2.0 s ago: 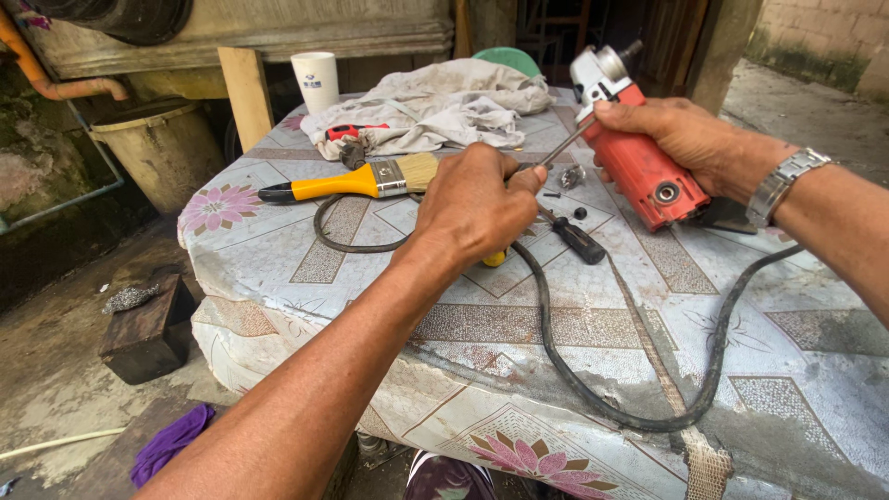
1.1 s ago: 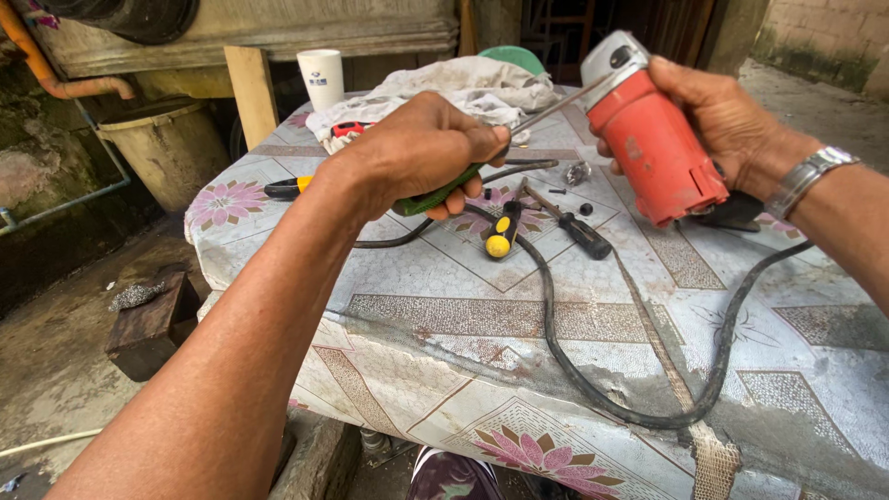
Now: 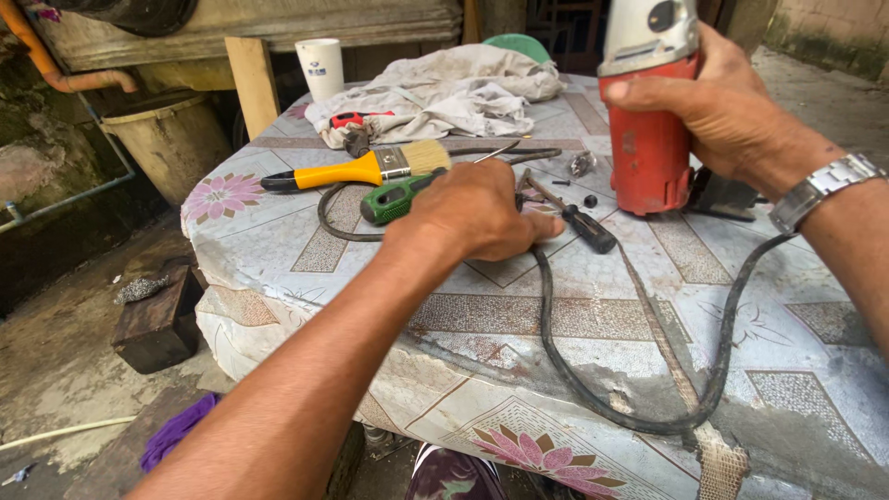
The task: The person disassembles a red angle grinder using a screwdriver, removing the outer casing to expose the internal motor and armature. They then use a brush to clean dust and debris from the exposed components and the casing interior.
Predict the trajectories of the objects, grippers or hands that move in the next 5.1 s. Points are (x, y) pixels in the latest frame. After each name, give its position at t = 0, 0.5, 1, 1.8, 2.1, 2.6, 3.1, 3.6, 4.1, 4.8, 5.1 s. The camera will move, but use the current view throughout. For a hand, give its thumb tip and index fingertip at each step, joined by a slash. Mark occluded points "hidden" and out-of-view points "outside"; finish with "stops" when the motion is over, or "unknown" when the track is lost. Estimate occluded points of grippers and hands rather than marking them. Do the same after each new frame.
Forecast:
red angle grinder body: (650, 132) (639, 130) (639, 126) (639, 121) (631, 120) (618, 120) (616, 123) (613, 128) (610, 133) (616, 139) (630, 128)
silver gear head with armature: (650, 31) (607, 48) (589, 77) (579, 92) (572, 99) (561, 110) (558, 113) (553, 117) (552, 124) (558, 132) (572, 117)
yellow and black screwdriver: (520, 203) (462, 130) (462, 130) (480, 233) stops
black-handled screwdriver: (579, 221) (579, 221) (579, 221) (588, 172) (523, 153) (447, 140) (493, 142) (499, 143) (504, 143) (516, 162) (525, 167)
left hand: (554, 228)/(498, 209) (459, 136)/(435, 148) (471, 127)/(447, 139) (649, 250)/(616, 227) (513, 154)/(494, 148) (455, 142)/(442, 161) (496, 142)/(480, 157) (508, 145)/(484, 148) (503, 150)/(484, 150) (527, 154)/(513, 172) (522, 169)/(482, 200)
right hand: (614, 99)/(635, 42) (607, 126)/(624, 38) (598, 157)/(601, 66) (590, 166)/(602, 66) (584, 171)/(596, 75) (577, 175)/(584, 86) (575, 180)/(580, 90) (572, 183)/(577, 95) (572, 189)/(571, 104) (578, 190)/(575, 101) (581, 180)/(590, 88)

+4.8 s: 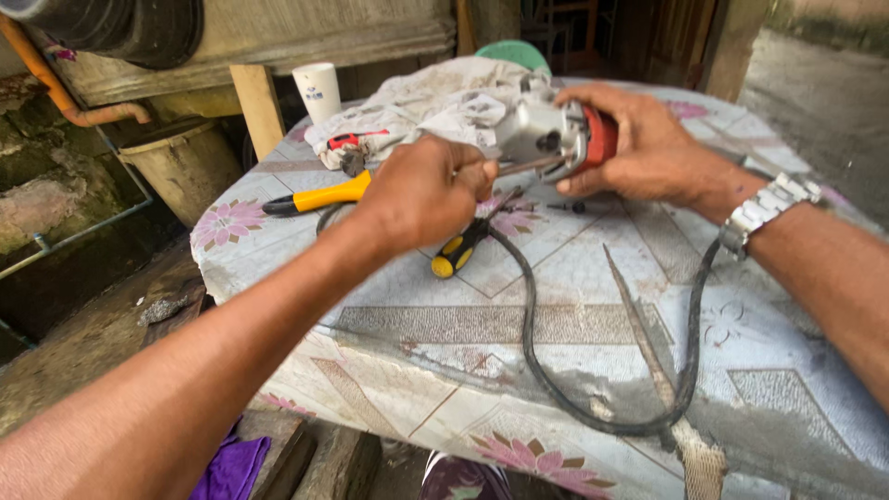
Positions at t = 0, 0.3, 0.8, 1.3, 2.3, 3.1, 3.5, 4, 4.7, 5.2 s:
red angle grinder body: (597, 137) (610, 126) (603, 128) (596, 136) (580, 126) (584, 133) (581, 133) (587, 128) stops
silver gear head with armature: (539, 135) (551, 119) (542, 124) (536, 133) (528, 130) (531, 137) (529, 139) (532, 132) stops
black-handled screwdriver: (489, 172) (497, 176) (485, 162) (475, 149) (474, 142) (479, 147) (463, 159) (482, 148) (470, 135) (474, 154)
left hand: (506, 161)/(496, 179) (504, 175)/(468, 207) (492, 143)/(478, 187) (491, 163)/(464, 135) (490, 153)/(465, 137) (486, 156)/(463, 150) (494, 189)/(456, 174) (484, 153)/(455, 161) (485, 150)/(462, 129) (487, 135)/(468, 181)
right hand: (563, 190)/(554, 103) (565, 180)/(567, 89) (563, 187)/(560, 97) (560, 195)/(550, 110) (558, 186)/(544, 115) stops

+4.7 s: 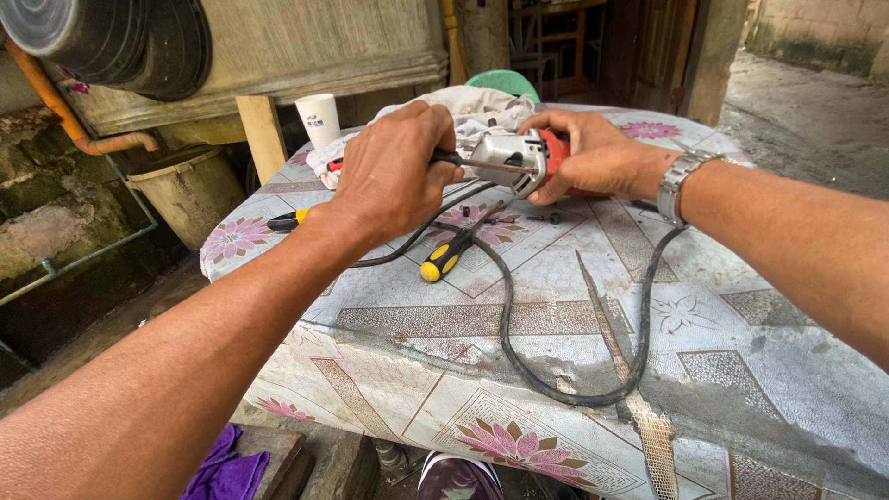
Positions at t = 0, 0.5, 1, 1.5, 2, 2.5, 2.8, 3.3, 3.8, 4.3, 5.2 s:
red angle grinder body: (553, 153) (557, 150) (556, 152) (555, 155) (556, 154) (554, 153) (554, 154) (554, 155) (551, 153) (547, 154) (584, 146)
silver gear head with armature: (508, 158) (510, 153) (509, 156) (508, 159) (509, 159) (507, 158) (507, 158) (508, 161) (509, 158) (508, 149) (538, 91)
black-handled screwdriver: (450, 158) (456, 175) (458, 163) (452, 178) (449, 167) (449, 181) (447, 176) (451, 189) (458, 159) (506, 153) (459, 175)
left hand: (461, 170)/(441, 153) (465, 158)/(450, 198) (464, 166)/(439, 175) (459, 155)/(441, 203) (461, 186)/(442, 168) (461, 150)/(439, 205) (483, 175)/(455, 196) (461, 162)/(446, 208) (487, 180)/(478, 175) (525, 180)/(507, 187) (469, 195)/(446, 200)
right hand: (536, 205)/(518, 143) (538, 202)/(518, 140) (537, 205)/(518, 143) (538, 207)/(516, 144) (538, 209)/(516, 143) (537, 207)/(516, 143) (537, 208)/(516, 144) (536, 209)/(514, 143) (534, 206)/(514, 145) (531, 203)/(516, 140) (547, 141)/(548, 88)

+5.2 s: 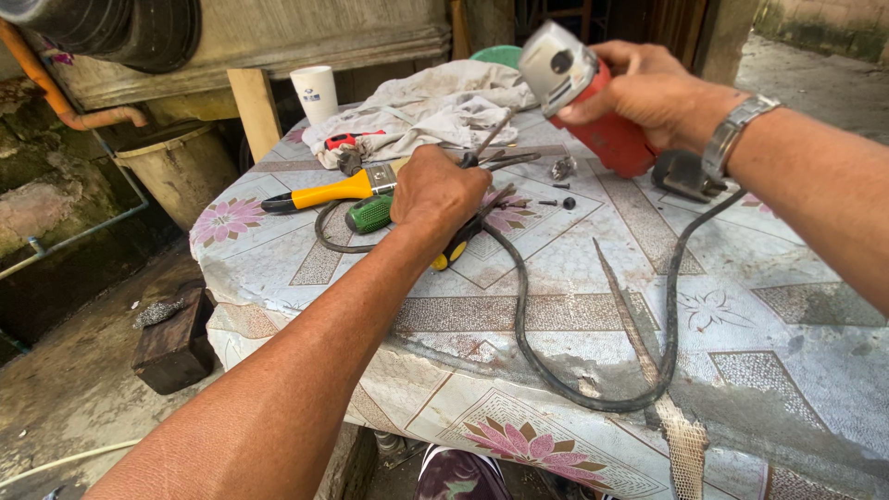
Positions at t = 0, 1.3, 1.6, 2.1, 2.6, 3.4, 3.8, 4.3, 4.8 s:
red angle grinder body: (606, 128) (604, 106) (641, 108) (645, 115) (643, 116) (633, 105) (627, 96) (650, 99) (661, 102)
silver gear head with armature: (558, 67) (567, 63) (621, 49) (637, 44) (630, 45) (608, 53) (609, 41) (657, 24) (669, 18)
yellow and black screwdriver: (461, 240) (461, 240) (461, 240) (461, 240) (491, 218) (540, 181) (505, 185) (493, 152) (619, 124)
black-handled screwdriver: (472, 157) (640, 263) (697, 274) (622, 209) (563, 158) (527, 190) stops
left hand: (481, 178)/(456, 183) (511, 215)/(464, 208) (717, 295)/(715, 269) (643, 248)/(622, 234) (539, 194)/(545, 172) (530, 191)/(510, 171) (506, 215)/(465, 217) (462, 170)/(443, 181) (569, 150)/(549, 146)
right hand: (567, 122)/(569, 63) (563, 121)/(607, 50) (595, 105)/(649, 37) (595, 106)/(658, 32) (588, 111)/(653, 41) (586, 150)/(639, 37) (582, 136)/(640, 23) (594, 114)/(680, 20) (606, 108)/(683, 29)

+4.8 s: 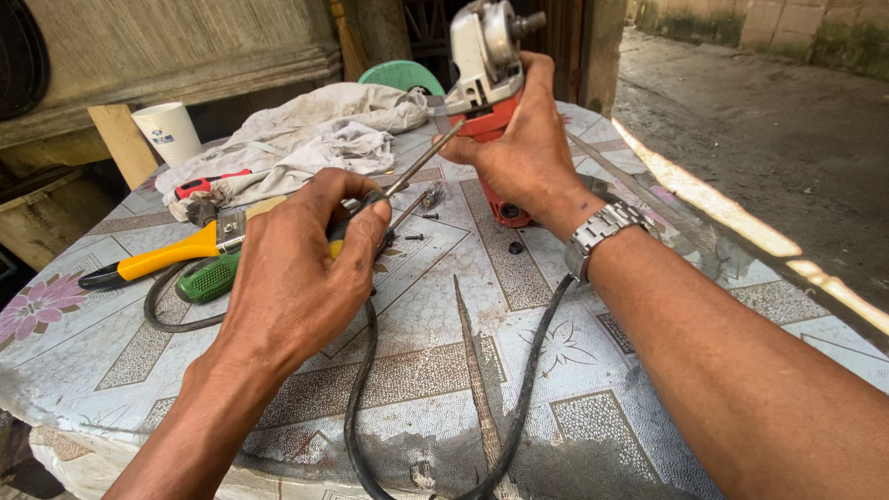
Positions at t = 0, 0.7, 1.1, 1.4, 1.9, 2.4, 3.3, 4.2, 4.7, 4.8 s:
red angle grinder body: (497, 136) (500, 150) (498, 161) (499, 159) (498, 160) (486, 164) (424, 138) (431, 162) (453, 149) (454, 147)
silver gear head with armature: (486, 53) (490, 57) (487, 57) (487, 58) (483, 59) (458, 63) (380, 100) (338, 130) (330, 131) (327, 128)
yellow and black screwdriver: (364, 212) (362, 203) (387, 205) (405, 207) (351, 220) (304, 251) stops
left hand: (380, 212)/(370, 204) (394, 198)/(381, 187) (415, 205)/(403, 198) (434, 211)/(423, 208) (376, 226)/(362, 223) (389, 176)/(349, 147) (400, 108)/(361, 73) (323, 100)/(301, 83) (280, 95)/(287, 102) (273, 92)/(284, 102)
right hand: (445, 147)/(504, 62) (450, 140)/(505, 65) (436, 141)/(496, 70) (439, 138)/(490, 73) (440, 136)/(495, 82) (415, 131)/(472, 76) (394, 204)/(421, 124) (418, 221)/(420, 126) (433, 206)/(446, 106) (434, 204)/(449, 106)

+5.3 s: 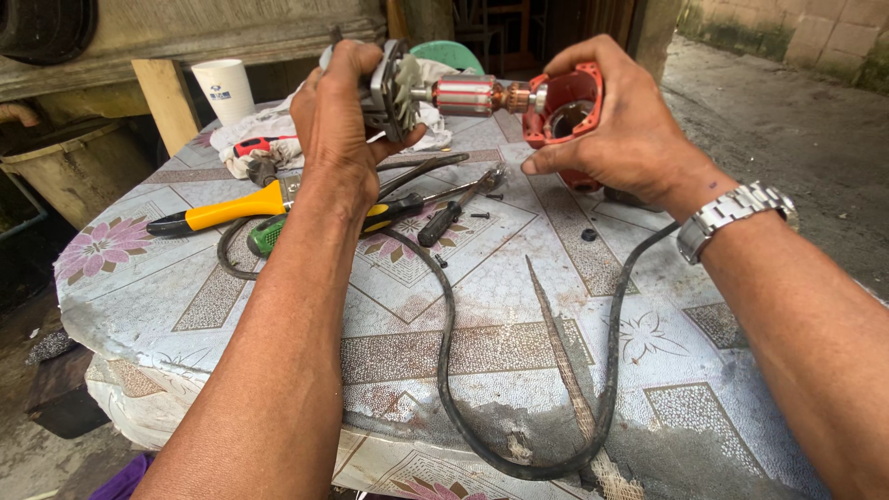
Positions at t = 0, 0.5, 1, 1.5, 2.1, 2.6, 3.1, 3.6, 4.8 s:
red angle grinder body: (569, 118) (584, 132) (593, 135) (583, 138) (524, 186) (519, 192) stops
silver gear head with armature: (420, 92) (415, 92) (426, 91) (428, 88) (423, 79) (434, 77) (450, 85) (476, 114) (488, 107)
left hand: (370, 50)/(373, 65) (360, 49)/(380, 63) (367, 54)/(391, 65) (364, 54)/(395, 67) (355, 48)/(391, 55) (359, 39)/(402, 49) (383, 33)/(415, 36) (423, 52)/(452, 55) (399, 24)/(421, 54)
right hand: (528, 170)/(555, 73) (553, 196)/(566, 95) (560, 198)/(589, 94) (543, 202)/(576, 99) (515, 248)/(500, 160) (492, 212)/(504, 148) (512, 166)/(507, 127) (550, 51)/(531, 75) (472, 33)/(459, 53)

